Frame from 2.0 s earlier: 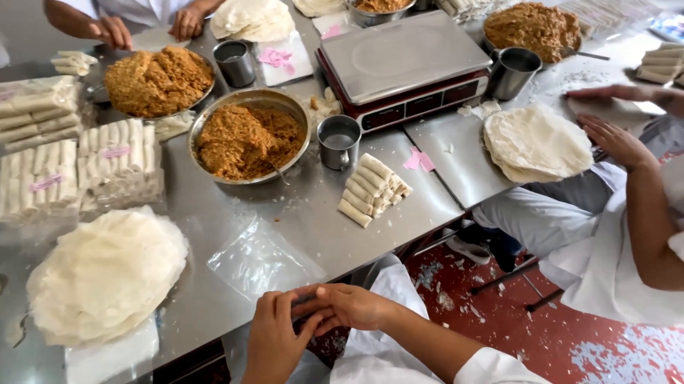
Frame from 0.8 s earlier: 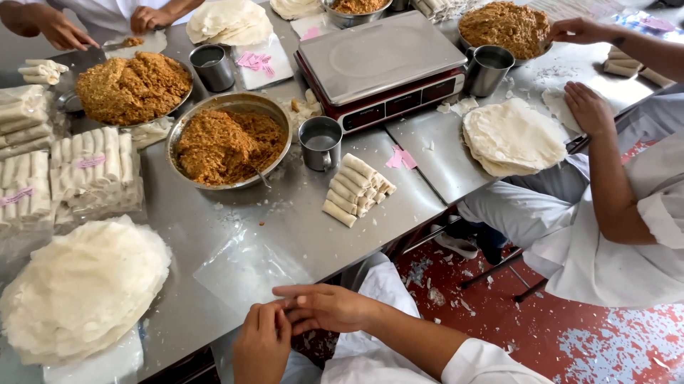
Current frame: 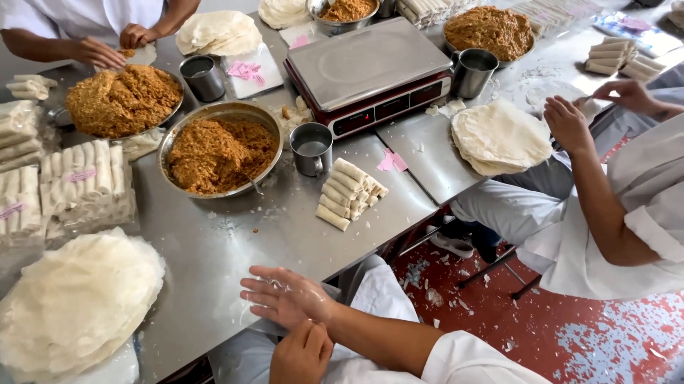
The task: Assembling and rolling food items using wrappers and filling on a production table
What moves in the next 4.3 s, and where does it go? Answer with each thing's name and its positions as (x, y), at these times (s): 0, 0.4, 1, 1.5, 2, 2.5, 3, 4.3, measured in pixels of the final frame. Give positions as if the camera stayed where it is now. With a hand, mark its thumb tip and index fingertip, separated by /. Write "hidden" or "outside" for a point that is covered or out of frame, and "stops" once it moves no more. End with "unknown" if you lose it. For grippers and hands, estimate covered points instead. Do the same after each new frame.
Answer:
clear plastic bag: (286, 297) (295, 281) (221, 283) stops
single spring roll: (332, 218) (332, 218) (332, 218) (332, 218) (298, 240) (307, 239) stops
left hand: (316, 328)/(317, 344) (241, 316)/(214, 299) (180, 295)/(156, 281) (222, 297)/(218, 279) (283, 264)/(277, 247) (285, 295)/(275, 267) (287, 306)/(286, 282) (268, 317)/(275, 298)
right hand: (276, 268)/(252, 271) (282, 256)/(252, 258) (328, 260)/(316, 257) (346, 179)/(359, 167) (301, 251)/(306, 238) (338, 229)/(343, 216) (328, 242)/(327, 228) (314, 242)/(310, 232)

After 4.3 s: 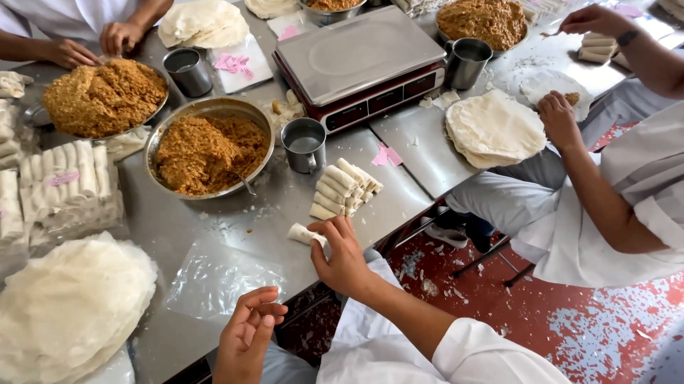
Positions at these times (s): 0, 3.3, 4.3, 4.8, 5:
bunch of four spring rolls: hidden (318, 217) (277, 277) (277, 278) (289, 268)
left hand: (269, 316)/(276, 296) outside (271, 273)/(282, 262) (272, 270)/(286, 253) (273, 267)/(279, 238)
right hand: (314, 239)/(309, 230) (342, 215)/(336, 213) (318, 246)/(316, 240) (338, 199)/(342, 200) (297, 269)/(299, 264)

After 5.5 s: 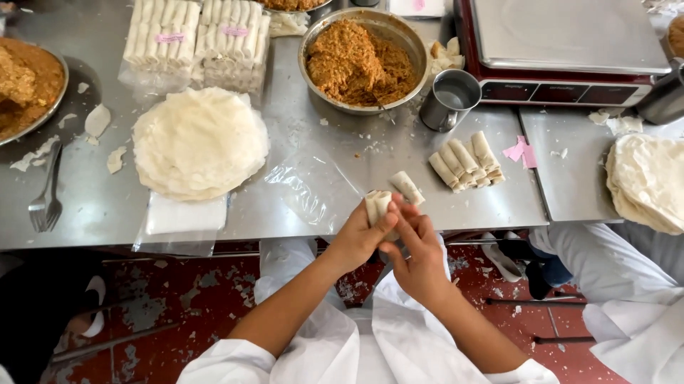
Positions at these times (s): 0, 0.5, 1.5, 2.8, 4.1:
clear plastic bag: (308, 188) (308, 188) (308, 188) (308, 188) (339, 195)
bunch of four spring rolls: (378, 208) (373, 212) (394, 202) (378, 189) (370, 215)
left hand: (397, 215)/(405, 196) (389, 213)/(389, 204) (415, 213)/(413, 185) (391, 194)/(367, 159) (381, 242)/(383, 239)
right hand: (381, 242)/(392, 204) (495, 149)/(497, 157) (405, 225)/(420, 195) (377, 214)/(400, 166) (382, 243)/(389, 207)

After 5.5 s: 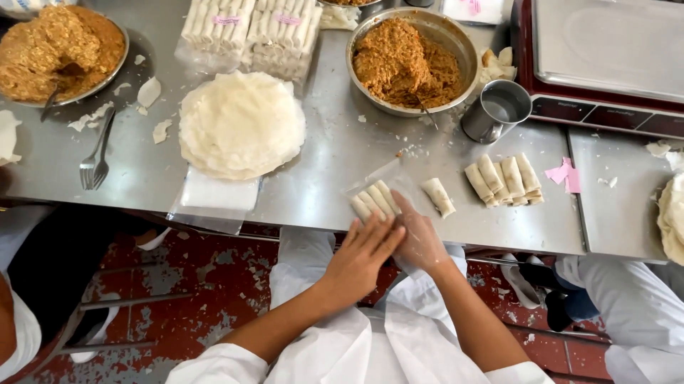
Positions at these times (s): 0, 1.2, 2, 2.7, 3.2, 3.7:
clear plastic bag: (395, 213) (371, 193) (372, 184) (372, 184) (372, 184) (375, 197)
bunch of four spring rolls: (376, 203) (353, 172) (355, 176) (355, 176) (355, 176) (364, 174)
pair of spring rolls: hidden hidden (435, 189) (426, 212) (446, 206) (508, 135)
left hand: (375, 253)/(404, 227) (353, 208)/(371, 187) (416, 211)/(416, 190) (425, 217)/(423, 192) (440, 213)/(447, 177) (368, 167)/(366, 138)
right hand: (385, 242)/(391, 193) (502, 177)/(502, 183) (440, 211)/(451, 208) (553, 167)/(542, 178) (465, 210)/(459, 193) (507, 156)/(516, 123)

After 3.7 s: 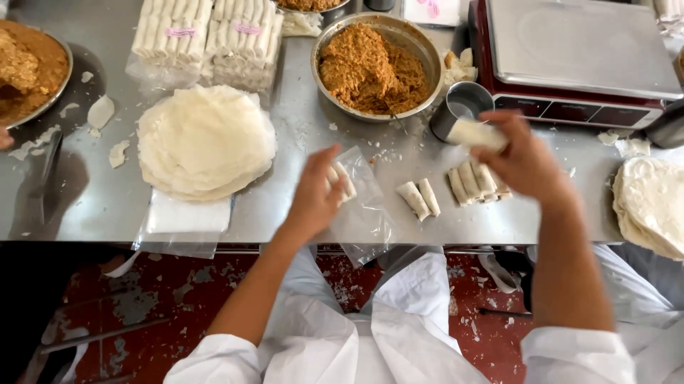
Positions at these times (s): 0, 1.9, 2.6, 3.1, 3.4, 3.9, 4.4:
clear plastic bag: (353, 205) (348, 199) (355, 199) (345, 191) (344, 192) stops
bunch of four spring rolls: (340, 183) (322, 180) stops
pair of spring rolls: (477, 134) (361, 184) (348, 171) (349, 162) stops
bunch of spring rolls: (414, 201) (414, 201) (414, 201) (414, 201) (414, 201) (412, 193) (372, 201)
left hand: (343, 174)/(339, 146) (417, 211)/(417, 206) (407, 203)/(407, 188) (368, 216)/(366, 198) (375, 221)/(369, 198) (374, 210)/(377, 190) (372, 200)/(384, 190)
right hand: (477, 155)/(483, 123) (386, 213)/(384, 206) (393, 202)/(373, 203) (465, 190)/(472, 189) (420, 207)/(439, 193) (414, 206)/(416, 205) (425, 195)/(444, 193)

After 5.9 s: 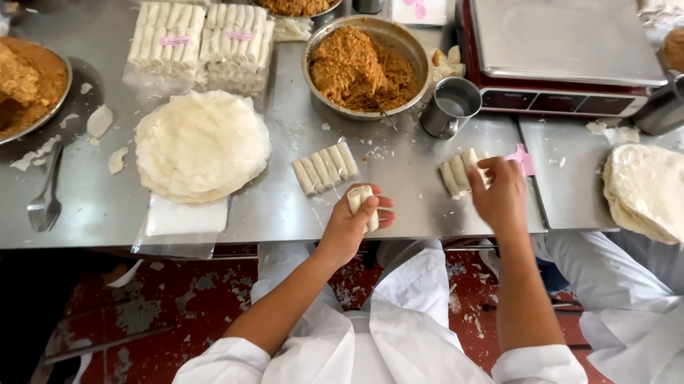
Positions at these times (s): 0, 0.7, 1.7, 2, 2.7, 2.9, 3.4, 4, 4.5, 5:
single spring roll: (369, 208) (376, 210) (397, 203) (378, 205) (383, 204) (391, 205) (385, 200) hidden hidden hidden
bunch of spring rolls: (362, 207) (369, 209) (397, 204) (380, 206) (385, 208) (393, 208) (393, 201) (385, 204) (429, 205) (389, 261)
left hand: (375, 193)/(379, 190) (388, 206)/(387, 194) (411, 201)/(410, 181) (395, 198)/(395, 186) (402, 200)/(400, 190) (411, 199)/(407, 186) (403, 194)/(398, 186) (390, 187)/(387, 174) (363, 226)/(359, 198) (330, 237)/(340, 237)
right hand: (459, 176)/(471, 170) (438, 183)/(454, 183) (406, 218)/(417, 191) (469, 171)/(480, 169) (511, 150)/(508, 154) (445, 191)/(444, 194) (412, 206)/(419, 180) (385, 221)/(398, 176) (439, 216)/(443, 190) (404, 261)/(389, 245)

